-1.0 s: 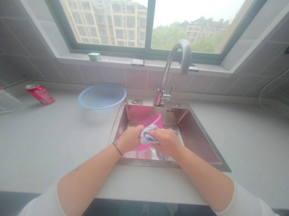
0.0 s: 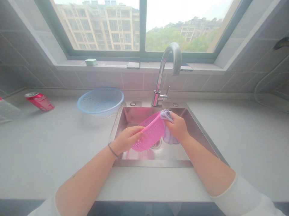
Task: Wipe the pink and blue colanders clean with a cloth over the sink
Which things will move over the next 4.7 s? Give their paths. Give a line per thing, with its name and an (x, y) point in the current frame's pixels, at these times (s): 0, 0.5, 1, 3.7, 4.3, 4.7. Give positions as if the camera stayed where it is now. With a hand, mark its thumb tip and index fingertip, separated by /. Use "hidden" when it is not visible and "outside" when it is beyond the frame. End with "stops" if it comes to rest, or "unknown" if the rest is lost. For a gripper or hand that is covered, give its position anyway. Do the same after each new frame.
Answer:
white and lilac cloth: (168, 127) (157, 132) (161, 129) (170, 139) (169, 127) (169, 124)
left hand: (144, 132)/(147, 132) (145, 135)/(137, 136) (143, 134)/(135, 136) unknown
right hand: (164, 118)/(162, 116) (157, 130)/(154, 127) (159, 129)/(156, 123) (162, 129)/(159, 121) (164, 125)/(167, 118) (166, 121)/(162, 117)

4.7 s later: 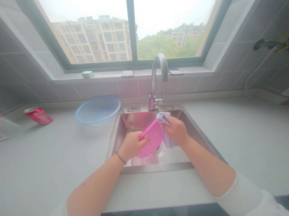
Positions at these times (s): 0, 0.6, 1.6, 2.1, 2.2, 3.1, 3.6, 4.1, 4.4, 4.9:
pink plastic colander: (151, 138) (148, 137) (147, 137) (147, 137) (144, 136) (145, 132) (149, 136) (146, 139) stops
white and lilac cloth: (166, 127) (159, 131) (159, 131) (162, 128) (154, 138) (151, 138) (165, 129) (161, 131) (161, 131) (164, 130)
left hand: (148, 138)/(142, 143) (147, 137)/(139, 143) (148, 139)/(147, 139) (146, 140)/(142, 143) (146, 140)/(142, 143) (146, 141)/(143, 143) (147, 137)/(149, 136) (146, 141)/(144, 133) (145, 134)/(145, 135) (143, 134)/(143, 137)
right hand: (162, 125)/(158, 121) (159, 128)/(155, 126) (157, 130)/(153, 127) (159, 128)/(156, 125) (155, 134)/(151, 132) (153, 136)/(149, 135) (162, 123)/(160, 120) (159, 128)/(156, 124) (158, 127)/(155, 124) (160, 126)/(157, 123)

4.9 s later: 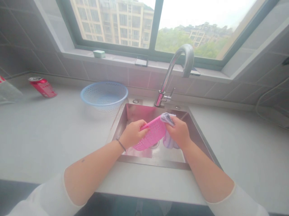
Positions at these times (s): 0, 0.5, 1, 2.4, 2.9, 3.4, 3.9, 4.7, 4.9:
pink plastic colander: (151, 133) (153, 131) (152, 125) (149, 131) (144, 133) (146, 128) (146, 133) (145, 131) (144, 130)
left hand: (148, 128)/(146, 130) (149, 129)/(148, 131) (149, 129)/(152, 129) (146, 123)/(140, 129) (142, 122)/(140, 127) (142, 119)/(134, 127) (141, 122)/(142, 126) (144, 120)/(137, 126) (144, 119)/(136, 125)
right hand: (166, 124)/(163, 120) (169, 117)/(169, 119) (169, 118)/(168, 117) (166, 123)/(163, 119) (166, 122)/(164, 119) (167, 121)/(165, 119) (167, 121)/(165, 119) (164, 128)/(160, 124) (164, 127)/(160, 122)

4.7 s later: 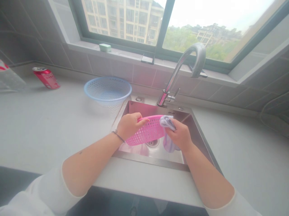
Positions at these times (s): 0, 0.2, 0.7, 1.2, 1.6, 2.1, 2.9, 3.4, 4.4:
pink plastic colander: (147, 130) (146, 129) (145, 130) (149, 127) (149, 128) (150, 126) (154, 120) (156, 118) (164, 117)
white and lilac cloth: (168, 131) (167, 131) (160, 134) (168, 131) (169, 130) (171, 130) (180, 130) (164, 167) (161, 166)
left hand: (147, 119)/(139, 124) (147, 117)/(138, 123) (148, 118)/(140, 123) (149, 118)/(140, 123) (149, 119)/(140, 125) (147, 116)/(138, 123) (136, 109)/(126, 119) (156, 104)/(145, 109) (167, 106)/(157, 109)
right hand: (166, 128)/(162, 124) (166, 127)/(163, 122) (162, 129)/(158, 125) (167, 125)/(164, 121) (167, 125)/(164, 122) (170, 122)/(170, 118) (179, 117)/(179, 116) (138, 152)/(142, 154) (139, 141)/(138, 142)

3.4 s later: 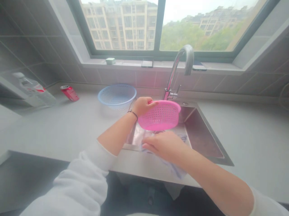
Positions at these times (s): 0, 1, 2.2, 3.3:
pink plastic colander: (159, 115) (167, 114) (149, 125) (159, 124)
white and lilac cloth: (169, 155) (167, 155) (169, 135) (193, 124)
left hand: (158, 103)/(149, 108) (168, 104)/(160, 107) (229, 186)/(216, 183) (155, 120)/(148, 123)
right hand: (146, 143)/(150, 146) (146, 135)/(146, 137) (159, 125)/(162, 125) (186, 106)/(184, 108)

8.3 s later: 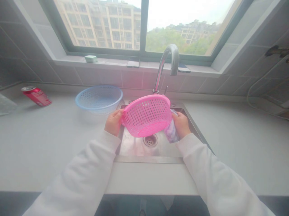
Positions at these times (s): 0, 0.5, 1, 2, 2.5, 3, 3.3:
pink plastic colander: (147, 116) (144, 123) (144, 123) (148, 121) (147, 125) (143, 130) (143, 129)
white and lilac cloth: (172, 129) (171, 127) (168, 126) (172, 127) (172, 125) (161, 130) (162, 127)
left hand: (124, 110)/(127, 113) (128, 111)/(130, 116) (133, 113)/(126, 123) (136, 118)/(126, 127) (135, 121)/(139, 123) (142, 121)/(136, 127) (140, 121)/(133, 127)
right hand: (170, 112)/(170, 114) (168, 113)/(168, 114) (166, 116)/(166, 111) (169, 114)/(168, 114) (171, 112)/(170, 112) (159, 123)/(155, 118) (159, 122)/(157, 116)

